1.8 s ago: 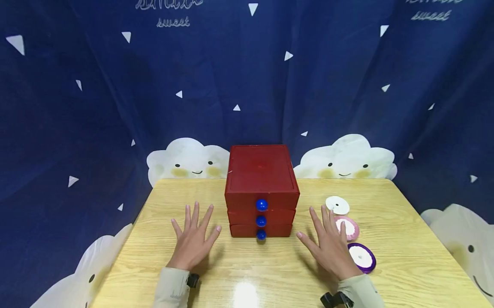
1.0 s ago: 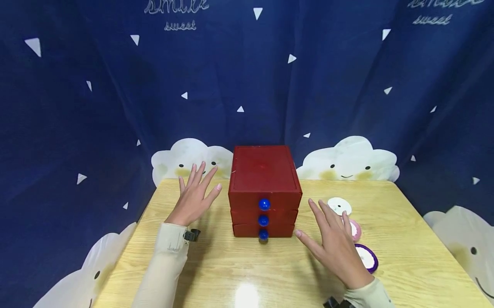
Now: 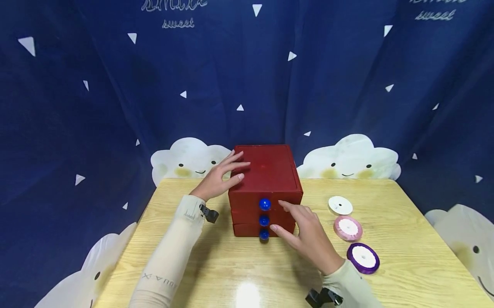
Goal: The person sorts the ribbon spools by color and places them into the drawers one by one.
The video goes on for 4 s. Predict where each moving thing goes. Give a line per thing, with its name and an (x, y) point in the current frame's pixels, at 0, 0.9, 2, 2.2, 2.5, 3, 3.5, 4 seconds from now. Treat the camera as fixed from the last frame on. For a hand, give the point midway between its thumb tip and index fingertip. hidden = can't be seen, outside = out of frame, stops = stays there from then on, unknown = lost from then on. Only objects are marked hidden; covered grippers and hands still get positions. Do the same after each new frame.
red top drawer with blue knob: (265, 202) (265, 201) (265, 204) (265, 206) (265, 208) (267, 211) (267, 214) (268, 217)
right hand: (277, 214) (263, 206) (263, 207) (263, 210) (263, 214) (265, 221) (266, 227) (269, 235)

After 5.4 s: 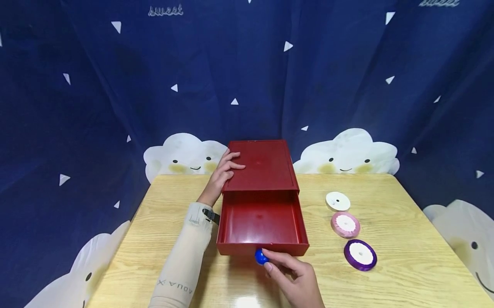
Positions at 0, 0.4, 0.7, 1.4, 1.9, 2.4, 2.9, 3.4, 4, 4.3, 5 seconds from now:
right hand: (266, 258) (267, 264) (267, 267) (273, 272) (295, 278) (312, 269) (340, 253) (356, 252) stops

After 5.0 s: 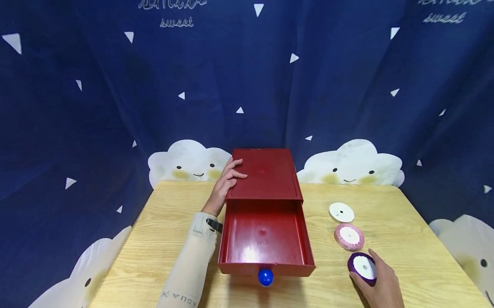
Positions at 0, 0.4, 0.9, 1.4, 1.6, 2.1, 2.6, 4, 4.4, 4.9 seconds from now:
purple ribbon spool: (363, 269) (364, 268) (364, 261) (357, 248) (353, 242) (338, 230) (324, 221) (266, 229) (261, 232) (260, 234)
right hand: (362, 261) (363, 261) (363, 255) (356, 245) (352, 239) (335, 228) (323, 222) (266, 233) (260, 236) (258, 238)

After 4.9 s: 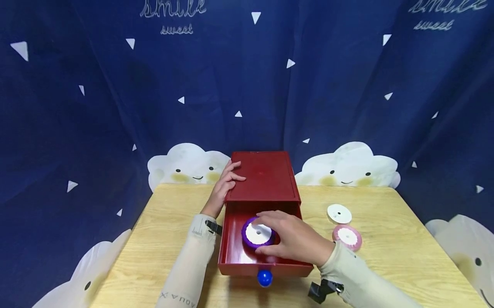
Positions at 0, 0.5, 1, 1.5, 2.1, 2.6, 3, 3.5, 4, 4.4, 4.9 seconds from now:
red top drawer with blue knob: (265, 242) (265, 242) (265, 242) (265, 242) (265, 242) (265, 242) (265, 242) (265, 242) (265, 242) (265, 239) (265, 232)
right hand: (256, 238) (258, 240) (260, 239) (259, 237) (260, 241) (265, 259) (264, 279) (260, 289) (259, 282) (257, 273) (259, 258)

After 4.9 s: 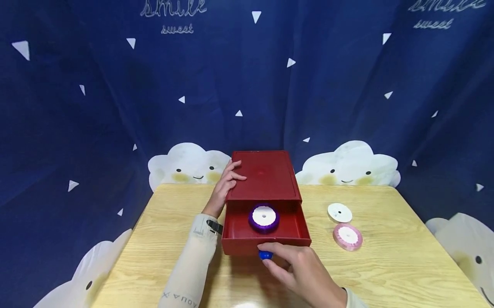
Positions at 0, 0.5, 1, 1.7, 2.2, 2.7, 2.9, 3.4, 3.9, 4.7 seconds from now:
red top drawer with blue knob: (266, 231) (264, 224) (265, 218) (264, 212) stops
right hand: (260, 257) (262, 239) (263, 226) (263, 216) (263, 214) (264, 213) (266, 215) (270, 221) (266, 230) (262, 229)

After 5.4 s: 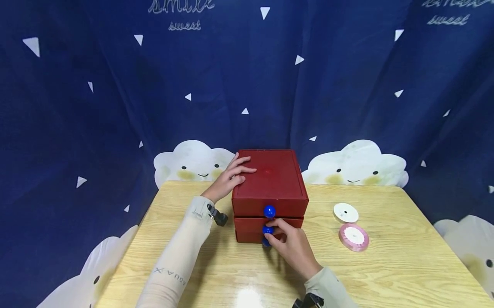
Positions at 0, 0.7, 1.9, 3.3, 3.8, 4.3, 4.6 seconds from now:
red middle drawer with blue knob: (269, 227) (269, 231) (271, 237) (272, 248) (272, 250) stops
right hand: (267, 231) (268, 240) (270, 253) (272, 276) (271, 279) (271, 284) (272, 285)

